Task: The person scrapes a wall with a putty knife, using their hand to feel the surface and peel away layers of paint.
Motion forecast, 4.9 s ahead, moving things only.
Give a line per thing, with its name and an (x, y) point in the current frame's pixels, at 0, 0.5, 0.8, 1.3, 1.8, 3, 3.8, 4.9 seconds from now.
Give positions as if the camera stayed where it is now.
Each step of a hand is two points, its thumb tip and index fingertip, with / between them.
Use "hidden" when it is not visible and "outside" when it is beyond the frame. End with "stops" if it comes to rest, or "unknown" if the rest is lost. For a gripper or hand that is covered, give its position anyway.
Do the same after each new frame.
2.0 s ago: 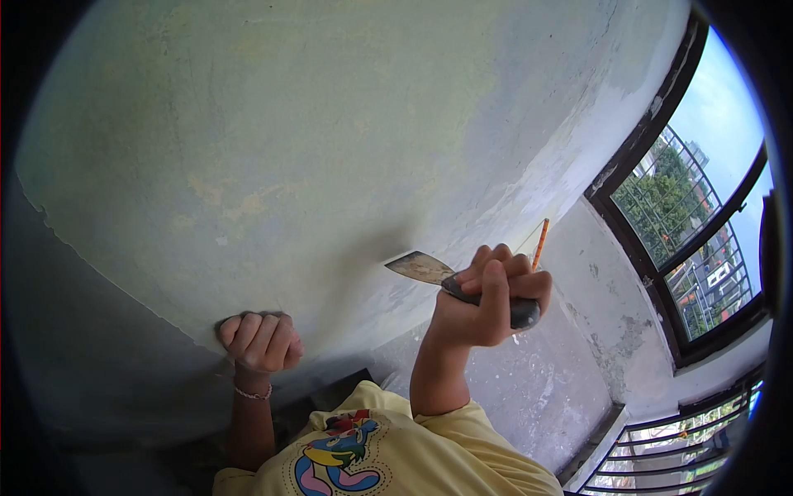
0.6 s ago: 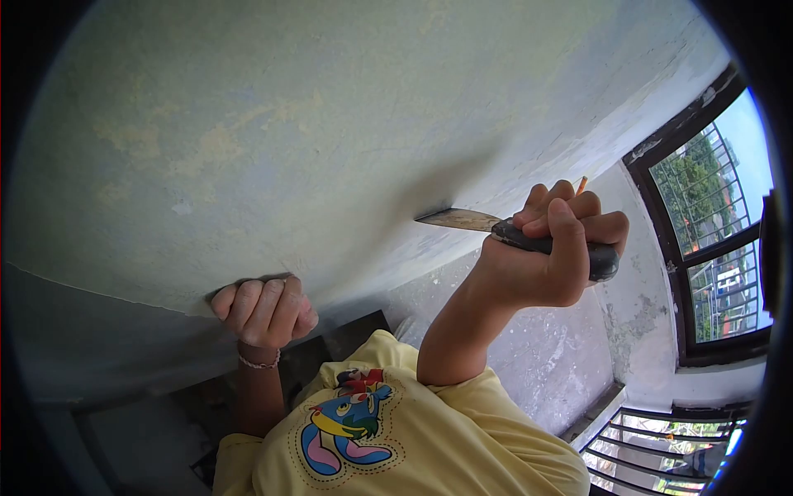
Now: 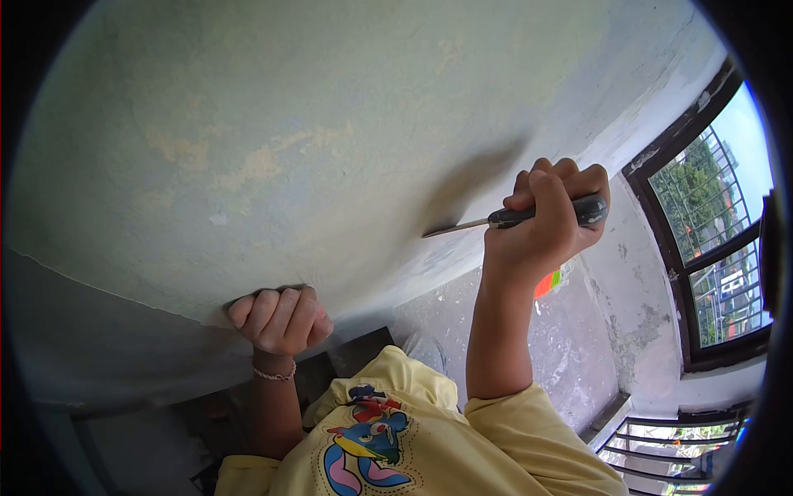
putty knife with dark handle: (502, 218) (498, 228) (519, 301) (564, 372) hidden (423, 375) (427, 394) (508, 291)
left hand: (309, 302)/(304, 299) (310, 318)/(307, 315) (242, 393)/(252, 393) outside unknown
right hand: (542, 177)/(563, 206) (520, 178)/(547, 207) (553, 302)/(583, 309) outside unknown

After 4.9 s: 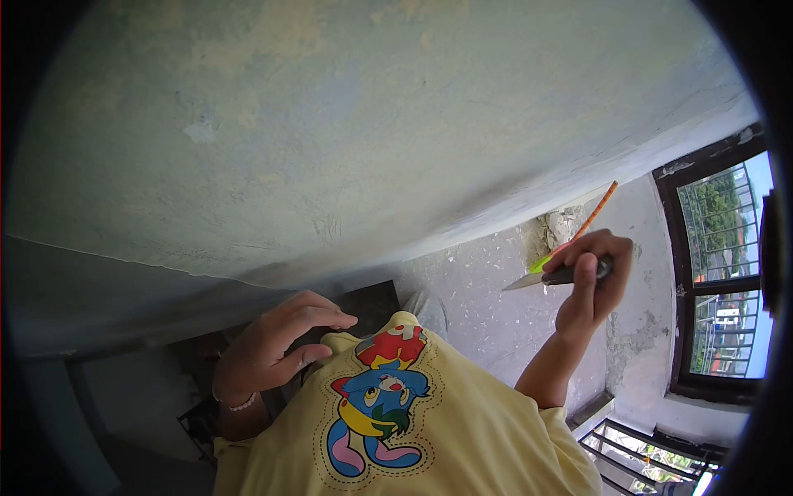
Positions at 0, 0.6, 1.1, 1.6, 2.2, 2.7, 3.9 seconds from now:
putty knife with dark handle: (554, 277) (605, 278) (566, 222) (605, 271) (597, 275) (542, 250) (524, 303)
left hand: (333, 353)/(349, 323) (369, 246)/(382, 241) (372, 245)/(379, 237) (375, 252)/(384, 229) (378, 254)/(380, 234) (379, 239)/(378, 243) (369, 241)/(373, 242)
right hand: (589, 254)/(587, 258) (657, 294)/(643, 323) (598, 223)/(610, 264) (635, 281)/(632, 307) (633, 280)/(631, 312) (552, 220)/(560, 259) (535, 303)/(542, 348)

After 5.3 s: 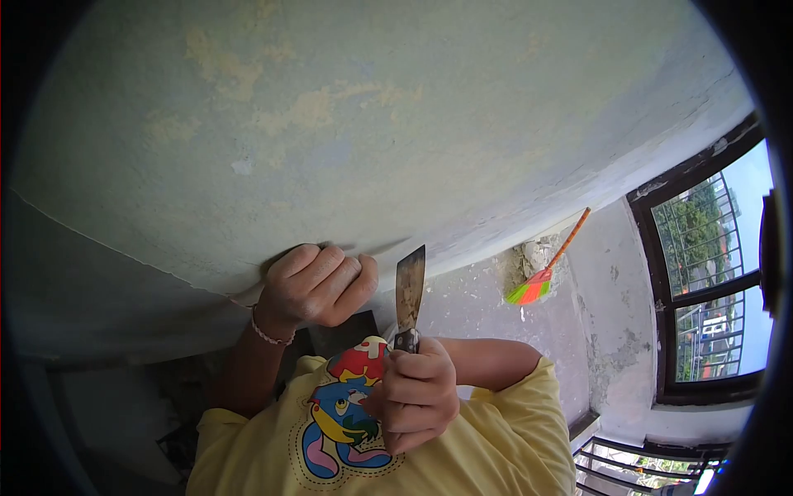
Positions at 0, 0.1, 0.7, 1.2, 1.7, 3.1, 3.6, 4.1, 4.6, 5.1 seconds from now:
putty knife with dark handle: (406, 335) (435, 254) (406, 308) (440, 279) (500, 299) (523, 307) (493, 274) (547, 289) (541, 295) (528, 306)
left hand: (353, 259)/(353, 266) (355, 259)/(353, 266) (349, 260)/(350, 266) (350, 266)/(352, 272) (351, 264)/(355, 266) (351, 267)/(358, 263) (356, 266)/(359, 264) (417, 250)/(462, 230) (432, 259)/(464, 241) (417, 245)/(420, 221)
right hand: (381, 349)/(403, 377) (389, 308)/(404, 336) (410, 326)/(425, 359) (468, 260)/(480, 286) (546, 289)/(558, 317) (563, 318)/(574, 339) (522, 266)/(539, 287) (588, 299)/(598, 316) (561, 300)/(570, 315) (535, 303)/(543, 313)

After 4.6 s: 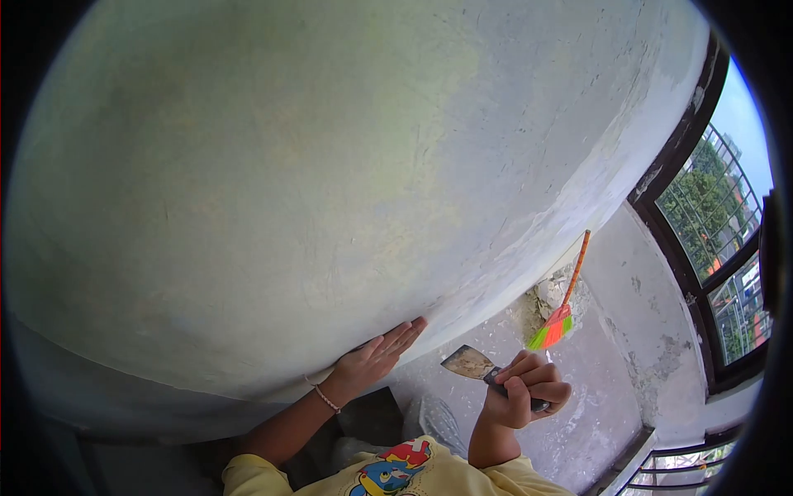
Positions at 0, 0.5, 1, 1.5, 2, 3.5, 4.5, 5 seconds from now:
putty knife with dark handle: (493, 376) (512, 372) (534, 376) (402, 444) (371, 411) (344, 432) (390, 397) (361, 405)
left hand: (396, 346)/(422, 324) (374, 337)/(363, 317) (357, 348)/(345, 328) (319, 355)/(305, 350) (297, 380)/(276, 377) (290, 454)/(270, 440) (338, 379)/(326, 374) (345, 382)/(327, 372)
right hand: (518, 377)/(534, 391) (520, 368)/(532, 375) (534, 392)/(548, 401) (407, 493)/(418, 488) (360, 473)/(368, 469) (352, 439)/(352, 432) (386, 401)/(391, 397) (347, 457)/(348, 455)

